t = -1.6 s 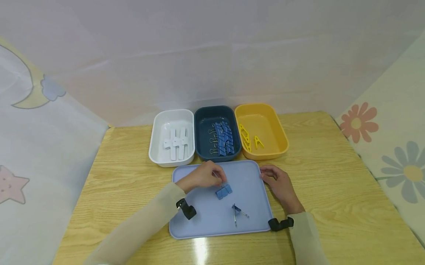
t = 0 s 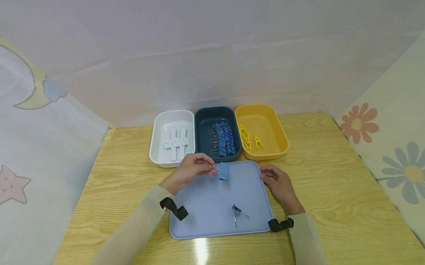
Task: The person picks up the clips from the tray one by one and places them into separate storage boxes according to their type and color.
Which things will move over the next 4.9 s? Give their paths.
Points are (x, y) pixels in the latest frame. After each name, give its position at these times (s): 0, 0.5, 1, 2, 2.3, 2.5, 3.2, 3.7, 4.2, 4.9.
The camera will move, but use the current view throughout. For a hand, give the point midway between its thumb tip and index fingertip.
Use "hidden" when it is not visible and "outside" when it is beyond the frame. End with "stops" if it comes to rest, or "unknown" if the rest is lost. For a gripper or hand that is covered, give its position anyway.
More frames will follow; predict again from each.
blue binder clip: (223, 172) (220, 163) (216, 154) (210, 147) (209, 145) (210, 145) (209, 143) (209, 141) (210, 141) (212, 143)
left hand: (217, 166) (214, 159) (210, 153) (205, 144) (205, 143) (205, 142) (206, 139) (205, 137) (207, 137) (211, 138)

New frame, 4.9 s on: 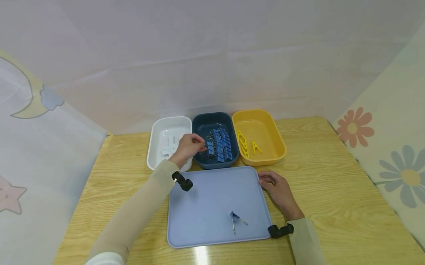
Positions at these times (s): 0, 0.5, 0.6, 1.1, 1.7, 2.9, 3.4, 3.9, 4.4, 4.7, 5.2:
blue binder clip: (235, 216) (235, 216) (235, 216) (235, 216) (235, 216) (235, 216) (235, 216) (235, 216) (235, 217) (230, 212) (223, 208)
left hand: (208, 143) (211, 145) (212, 145) (213, 146) (212, 148) (213, 155) (217, 172) (233, 195) (241, 212) (236, 209) (223, 195)

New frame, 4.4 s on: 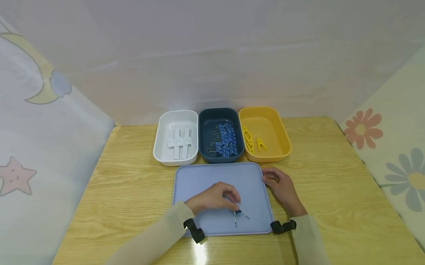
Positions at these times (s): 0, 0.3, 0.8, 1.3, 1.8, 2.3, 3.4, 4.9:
blue binder clip: (237, 211) (232, 206) (226, 202) (227, 203) (228, 202) (227, 200) (225, 197) (223, 197)
left hand: (243, 207) (238, 204) (227, 190) (233, 206) (234, 206) (230, 200) (227, 194) (225, 191)

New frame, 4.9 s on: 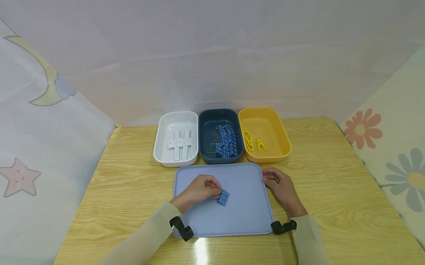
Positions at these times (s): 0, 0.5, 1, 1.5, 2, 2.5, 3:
blue binder clip: (223, 197) (226, 195) (225, 184) (223, 171) (220, 155) (215, 145) hidden
left hand: (225, 192) (225, 189) (222, 178) (219, 165) (215, 152) (210, 142) unknown

